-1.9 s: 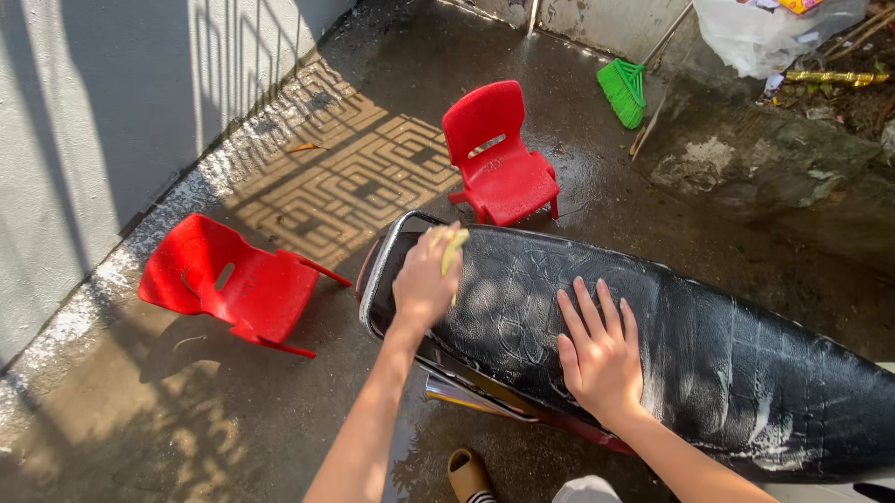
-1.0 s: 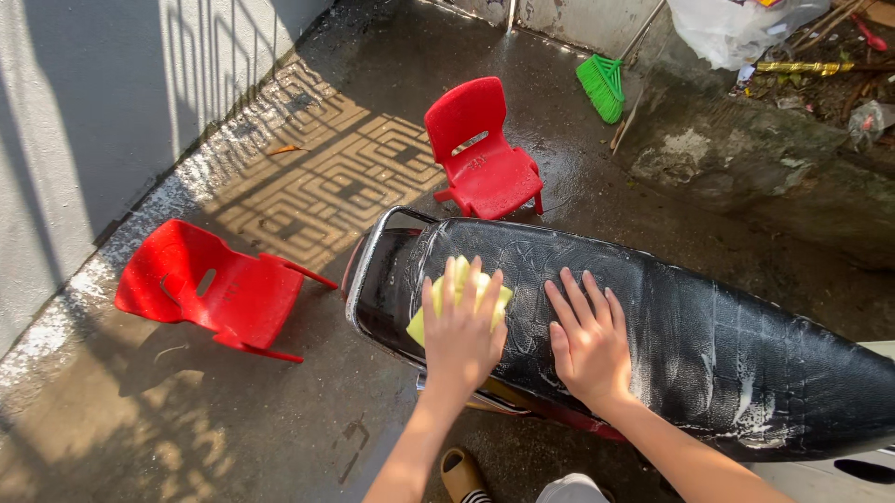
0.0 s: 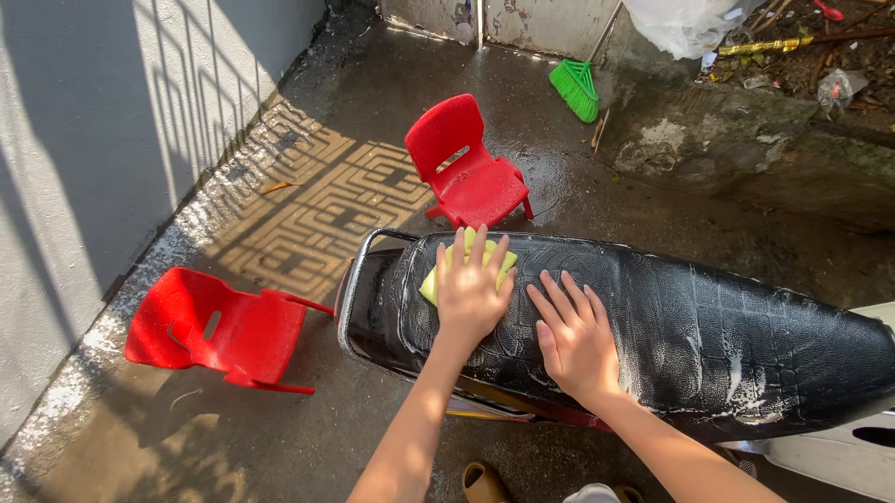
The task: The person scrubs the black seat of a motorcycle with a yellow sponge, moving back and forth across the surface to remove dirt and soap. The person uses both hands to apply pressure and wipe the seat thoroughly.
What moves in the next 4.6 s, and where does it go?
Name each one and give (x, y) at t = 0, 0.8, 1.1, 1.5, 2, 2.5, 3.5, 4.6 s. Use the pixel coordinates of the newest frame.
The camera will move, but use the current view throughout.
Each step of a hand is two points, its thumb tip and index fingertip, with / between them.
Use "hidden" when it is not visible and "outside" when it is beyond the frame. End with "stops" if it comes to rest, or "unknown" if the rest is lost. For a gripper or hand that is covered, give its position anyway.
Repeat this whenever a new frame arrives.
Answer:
yellow sponge cloth: (467, 267) (486, 287) (489, 287) (498, 288) (509, 293) (527, 312) (584, 320) (673, 315)
left hand: (515, 269)/(504, 239) (530, 298)/(529, 261) (529, 295)/(527, 260) (540, 298)/(539, 264) (553, 310)/(555, 274) (570, 325)/(572, 285) (626, 325)/(624, 290) (727, 331)/(715, 293)
right hand: (542, 322)/(528, 288) (546, 323)/(536, 288) (547, 320)/(551, 286) (554, 319)/(558, 282) (559, 317)/(563, 282) (586, 319)/(587, 283) (674, 352)/(669, 307) (772, 323)/(777, 294)

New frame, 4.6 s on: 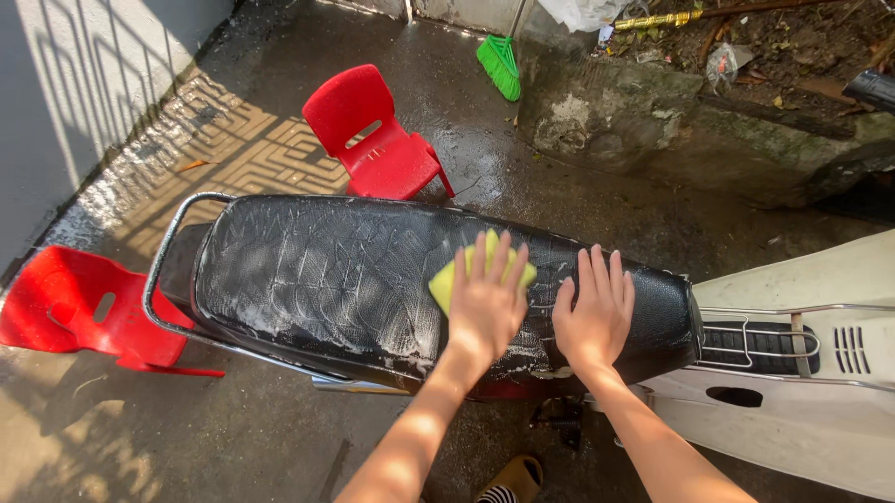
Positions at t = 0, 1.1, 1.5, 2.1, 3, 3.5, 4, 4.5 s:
yellow sponge cloth: (481, 274) (565, 323) (575, 289) (616, 272) (619, 291) (624, 288) (627, 310) (637, 283)
left hand: (523, 288)/(524, 252) (613, 342)/(613, 295) (629, 302)/(625, 264) (659, 286)/(664, 251) (563, 310)/(566, 267) (568, 312)/(568, 266) stops
right hand: (571, 280)/(582, 253) (622, 283)/(623, 255) (628, 280)/(620, 259) (676, 259)/(665, 236) (600, 278)/(623, 258) (603, 272)/(640, 268) (609, 293)/(636, 288) (579, 268)/(614, 255)

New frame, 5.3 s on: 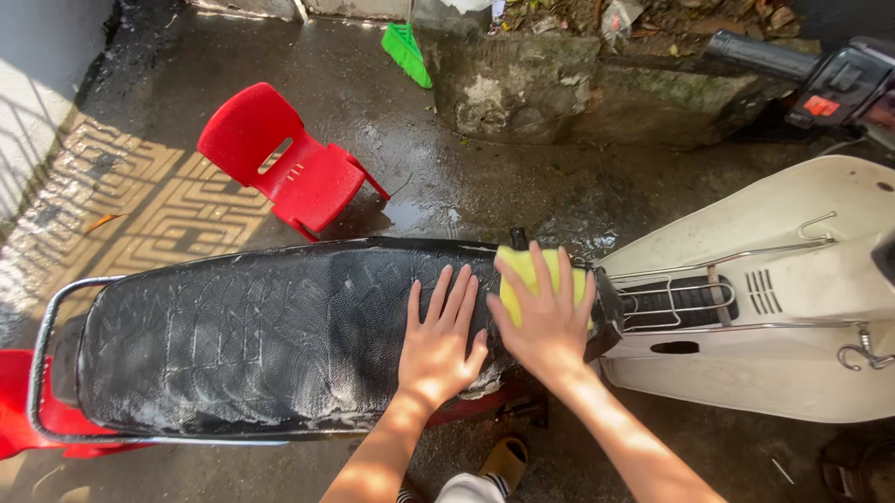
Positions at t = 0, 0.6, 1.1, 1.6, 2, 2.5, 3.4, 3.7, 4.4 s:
yellow sponge cloth: (540, 284) (530, 291) (532, 280) (533, 276) (519, 313) (478, 282) (372, 309) (336, 348) (267, 291)
left hand: (482, 333)/(476, 278) (477, 333)/(474, 280) (477, 333)/(473, 281) (474, 330)/(472, 279) (468, 326)/(463, 279) (422, 333)/(419, 291) (323, 339)/(312, 298) (276, 361)/(272, 315) (177, 347)/(167, 306)
right hand: (493, 299)/(500, 264) (486, 296)/(504, 269) (494, 271)/(499, 247) (495, 270)/(502, 244) (478, 318)/(479, 281) (435, 271)/(442, 242) (330, 306)/(333, 264) (288, 358)/(284, 316) (224, 304)/(212, 269)

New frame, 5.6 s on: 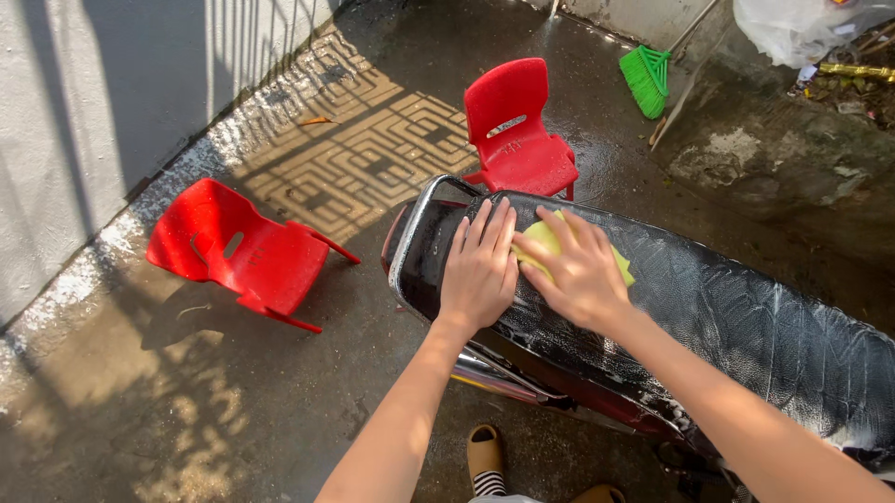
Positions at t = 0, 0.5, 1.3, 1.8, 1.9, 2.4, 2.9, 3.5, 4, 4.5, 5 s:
yellow sponge cloth: (568, 251) (559, 232) (538, 254) (546, 250) (551, 258) (556, 241) (592, 241) (650, 300) (678, 315) (758, 344) (830, 356)
left hand: (513, 257)/(513, 209) (526, 251)/(507, 207) (530, 256)/(522, 211) (596, 270)/(570, 226) (615, 271)/(588, 232) (614, 269)/(608, 239) (648, 266)/(644, 231) (699, 346)/(717, 303) (731, 354)/(739, 313) (827, 392)/(812, 344) outside/(893, 354)
right hand: (525, 267)/(515, 244) (519, 239)/(515, 216) (527, 272)/(517, 240) (606, 256)/(598, 230) (632, 253)/(633, 232) (647, 263)/(632, 240) (695, 284)/(695, 248) (727, 296)/(732, 264) (755, 330)/(756, 297) (847, 370)/(843, 332) outside/(886, 351)

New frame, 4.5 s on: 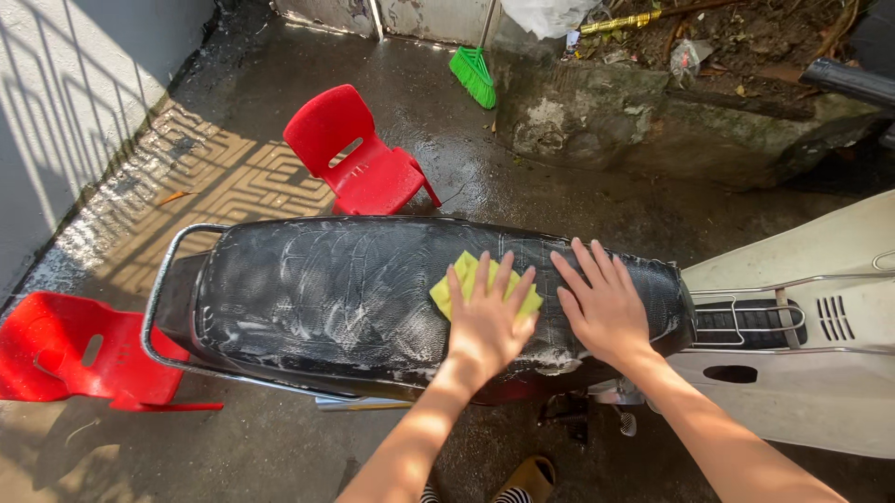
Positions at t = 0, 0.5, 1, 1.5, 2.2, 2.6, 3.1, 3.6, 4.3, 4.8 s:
yellow sponge cloth: (484, 291) (548, 280) (624, 272) (611, 263) (581, 291) (533, 300) (435, 294) (350, 293) (331, 247) (303, 275)
left hand: (535, 314)/(530, 275) (600, 299)/(595, 262) (679, 306)/(669, 259) (580, 308)/(563, 261) (514, 287)/(517, 250) (468, 299)/(471, 262) (358, 296)/(360, 256) (281, 275)/(275, 241) (259, 277)/(270, 246) (244, 274)/(250, 238)
right hand: (561, 288)/(553, 257) (628, 261)/(618, 259) (683, 247)/(655, 231) (586, 274)/(603, 237) (538, 314)/(537, 274) (492, 321)/(491, 285) (399, 309)/(399, 271) (313, 326)/(308, 287) (297, 269)/(294, 233) (270, 300)/(271, 275)

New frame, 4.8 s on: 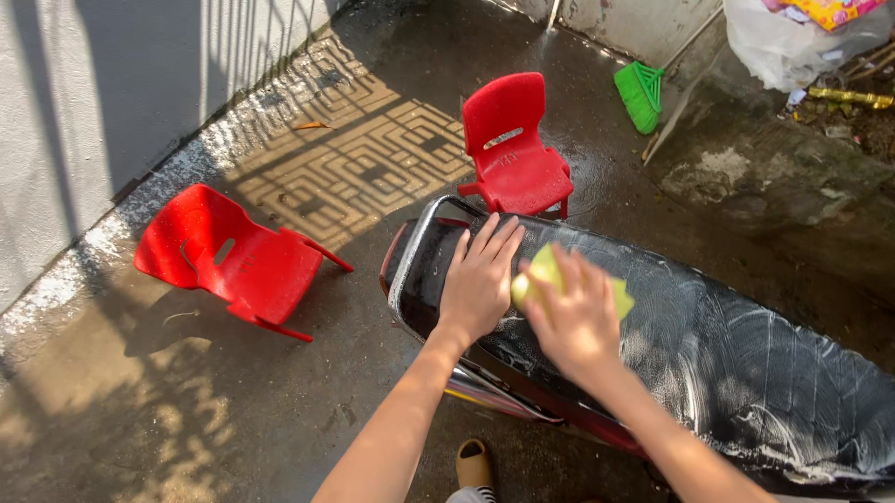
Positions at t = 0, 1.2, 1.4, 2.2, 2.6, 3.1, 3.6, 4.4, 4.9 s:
yellow sponge cloth: (569, 285) (544, 304) (539, 304) (544, 232) (536, 257) (507, 249) (486, 240) (481, 264) (533, 298)
left hand: (505, 262)/(523, 230) (567, 321)/(567, 274) (591, 346)/(579, 277) (599, 254)/(569, 218) (573, 291)/(587, 251) (547, 272)/(547, 229) (520, 250)/(513, 211) (518, 283)/(519, 242) (582, 325)/(582, 282)
right hand: (526, 299)/(525, 271) (587, 287)/(593, 258) (606, 293)/(602, 271) (623, 293)/(622, 282) (621, 291)/(623, 281) (620, 291)/(622, 283) (618, 291)/(624, 284) (613, 287)/(619, 273) (630, 305)/(616, 287)

